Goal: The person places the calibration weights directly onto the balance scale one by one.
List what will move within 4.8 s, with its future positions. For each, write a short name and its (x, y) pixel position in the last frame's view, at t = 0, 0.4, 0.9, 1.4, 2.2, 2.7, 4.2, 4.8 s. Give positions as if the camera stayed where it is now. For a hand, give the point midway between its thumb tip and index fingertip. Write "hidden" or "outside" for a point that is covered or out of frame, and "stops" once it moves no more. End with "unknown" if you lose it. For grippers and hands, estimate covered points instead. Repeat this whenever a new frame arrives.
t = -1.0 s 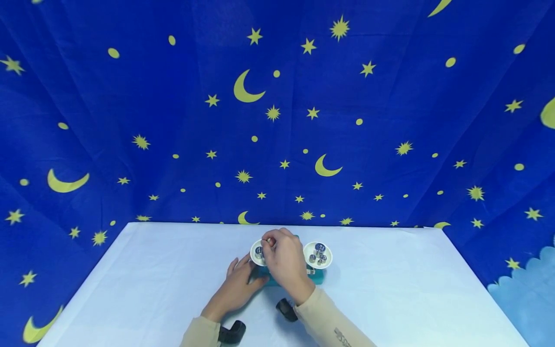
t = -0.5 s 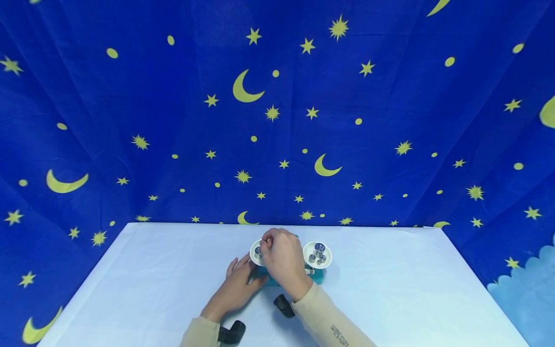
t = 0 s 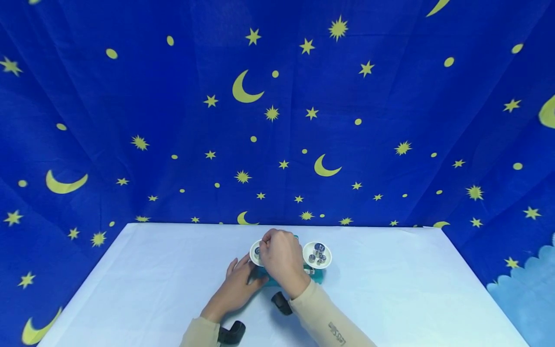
right hand: (260, 243) (261, 244) (260, 245) (259, 241) (263, 247) (272, 256) (281, 285) (283, 287)

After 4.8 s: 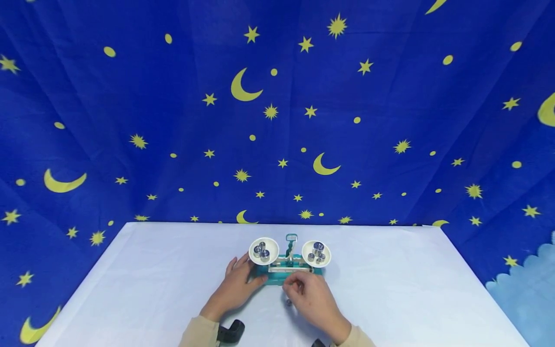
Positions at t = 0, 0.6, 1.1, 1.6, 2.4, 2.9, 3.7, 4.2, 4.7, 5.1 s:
tiny silver calibration weight: (288, 302) (288, 302) (288, 302) (288, 301) (288, 302) (287, 300) (287, 297) (287, 295) (287, 292) (287, 290)
right hand: (282, 286) (284, 297) (286, 303) (286, 305) (285, 305) (285, 304) (286, 299) (285, 297) (285, 295) (285, 291)

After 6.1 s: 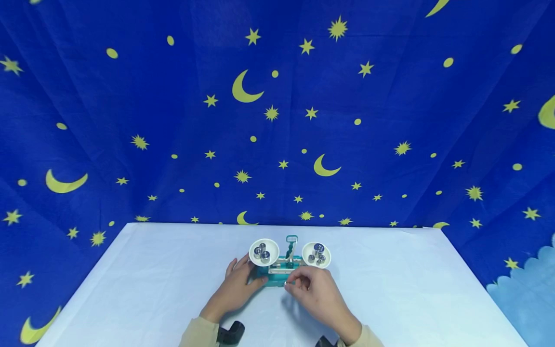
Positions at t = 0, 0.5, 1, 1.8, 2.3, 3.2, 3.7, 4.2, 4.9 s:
tiny silver calibration weight: (286, 283) (286, 278) (286, 272) (285, 261) (280, 256) (275, 253) stops
right hand: (284, 286) (284, 282) (285, 274) (282, 263) (277, 258) (272, 253) stops

